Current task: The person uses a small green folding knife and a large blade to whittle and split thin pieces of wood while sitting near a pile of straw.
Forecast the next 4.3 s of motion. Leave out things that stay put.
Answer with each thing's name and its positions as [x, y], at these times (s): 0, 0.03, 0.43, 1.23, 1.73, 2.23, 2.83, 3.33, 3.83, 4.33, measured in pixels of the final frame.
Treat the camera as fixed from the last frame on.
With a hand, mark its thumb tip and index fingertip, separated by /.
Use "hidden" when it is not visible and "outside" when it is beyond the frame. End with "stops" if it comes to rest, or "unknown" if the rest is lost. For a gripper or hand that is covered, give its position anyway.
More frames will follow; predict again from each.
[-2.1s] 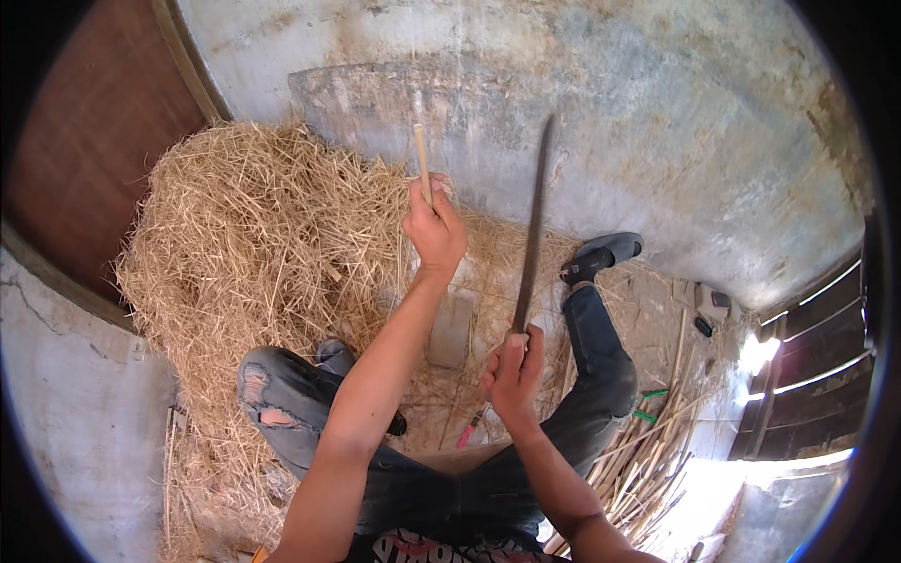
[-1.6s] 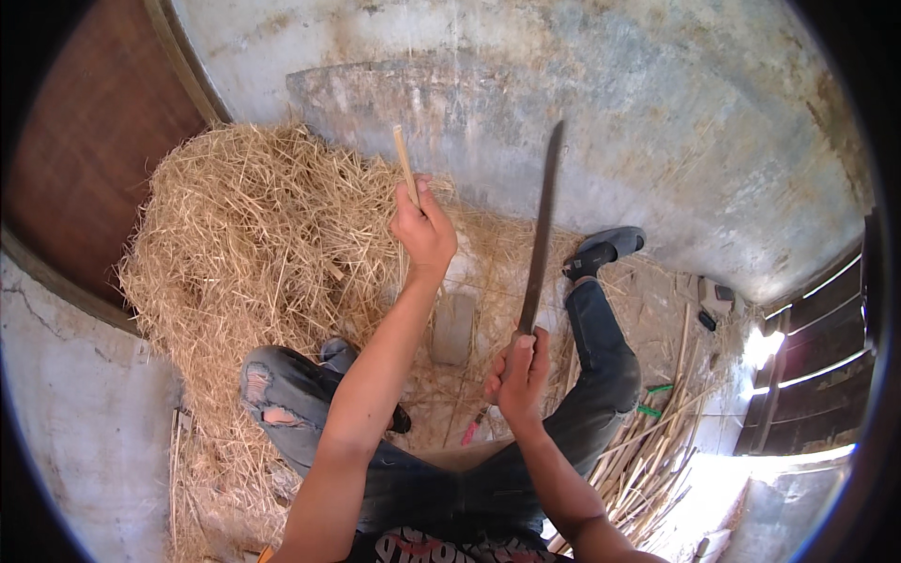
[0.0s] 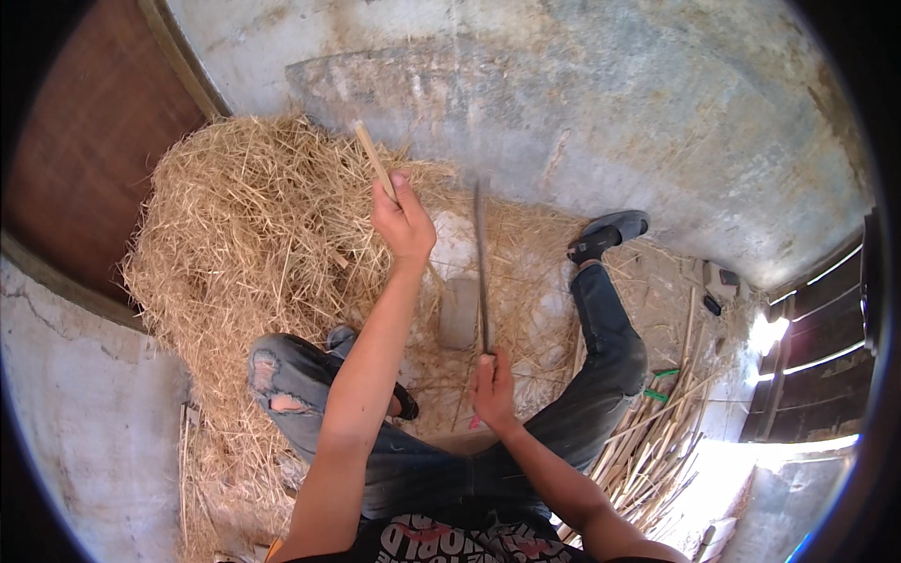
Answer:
long dark machete: [483, 289] [472, 300] [468, 327] [534, 263] [489, 281] [479, 316] [462, 354] [472, 326] [475, 321] [478, 308]
thin bamboo strip: [394, 198] [396, 198] [400, 208] [412, 205] [416, 205] [399, 207] [387, 208] [383, 210] [379, 211] [380, 230]
left hand: [403, 176]/[414, 177] [406, 176]/[419, 178] [365, 182]/[427, 208] [374, 174]/[422, 215] [379, 176]/[425, 217] [358, 175]/[408, 210] [345, 175]/[397, 207] [340, 185]/[393, 213] [333, 185]/[389, 212] [338, 198]/[392, 246]
right hand: [485, 359]/[478, 360] [479, 361]/[474, 363] [481, 357]/[475, 363] [504, 348]/[496, 345] [478, 358]/[480, 358] [477, 368]/[477, 375] [463, 381]/[464, 390] [468, 381]/[472, 383] [470, 375]/[475, 377] [480, 353]/[477, 361]

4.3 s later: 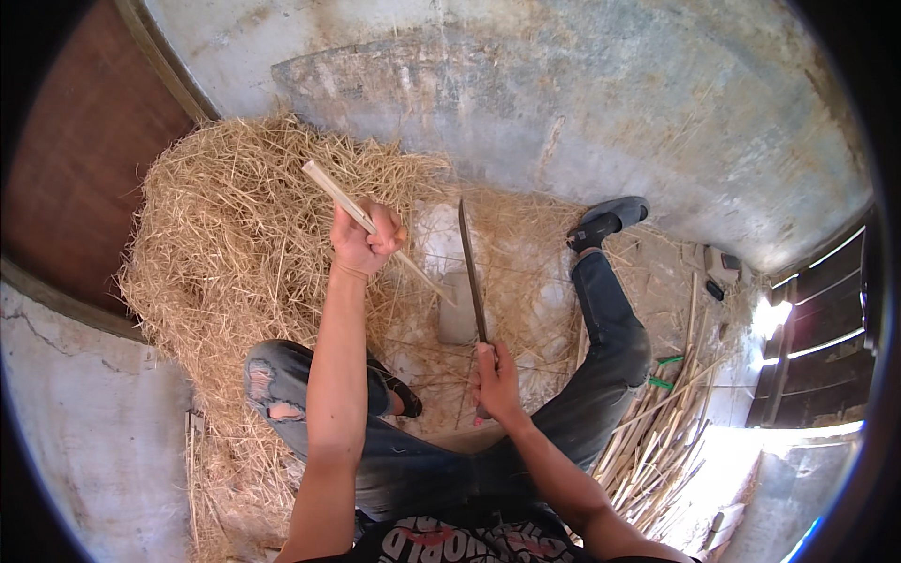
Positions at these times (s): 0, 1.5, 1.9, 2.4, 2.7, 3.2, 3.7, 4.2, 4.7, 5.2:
long dark machete: [477, 303] [486, 338] [467, 334] [487, 324] [543, 267] [549, 251] [526, 340] [481, 332] [483, 337] [477, 341]
thin bamboo strip: [370, 228] [372, 232] [369, 208] [379, 212] [377, 209] [392, 206] [370, 206] [387, 200] [403, 187] [404, 184]
left hand: [325, 198]/[384, 243] [330, 217]/[376, 257] [342, 194]/[385, 223] [365, 197]/[406, 222] [362, 193]/[403, 215] [390, 193]/[422, 217] [361, 193]/[400, 215] [388, 182]/[414, 200] [403, 165]/[426, 187] [400, 161]/[426, 188]
right hand: [481, 349]/[478, 356] [495, 377]/[495, 385] [478, 377]/[479, 383] [491, 355]/[485, 353] [548, 318]/[537, 325] [552, 295]/[537, 303] [526, 365]/[523, 375] [484, 342]/[482, 354] [487, 354]/[484, 365] [491, 350]/[490, 357]

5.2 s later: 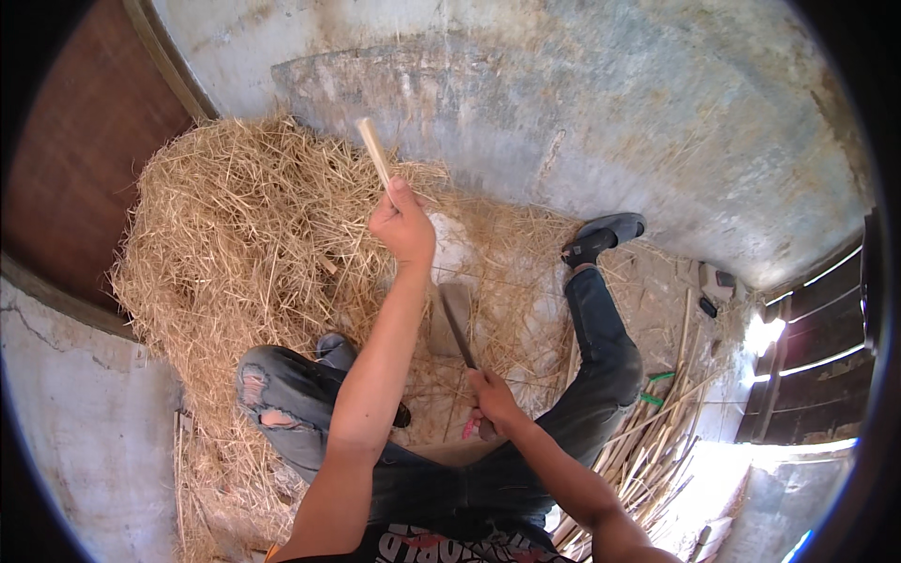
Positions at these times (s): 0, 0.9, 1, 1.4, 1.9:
long dark machete: [466, 356] [470, 334] [462, 341] [464, 367] [492, 356]
thin bamboo strip: [396, 198] [335, 227] [332, 230] [302, 246] [335, 233]
left hand: [393, 176]/[418, 203] [314, 199]/[351, 218] [311, 204]/[348, 222] [266, 219]/[307, 226] [330, 214]/[345, 201]
right hand: [479, 366]/[478, 372] [470, 373]/[473, 379] [465, 377]/[470, 381] [468, 385]/[471, 393] [489, 375]/[487, 385]

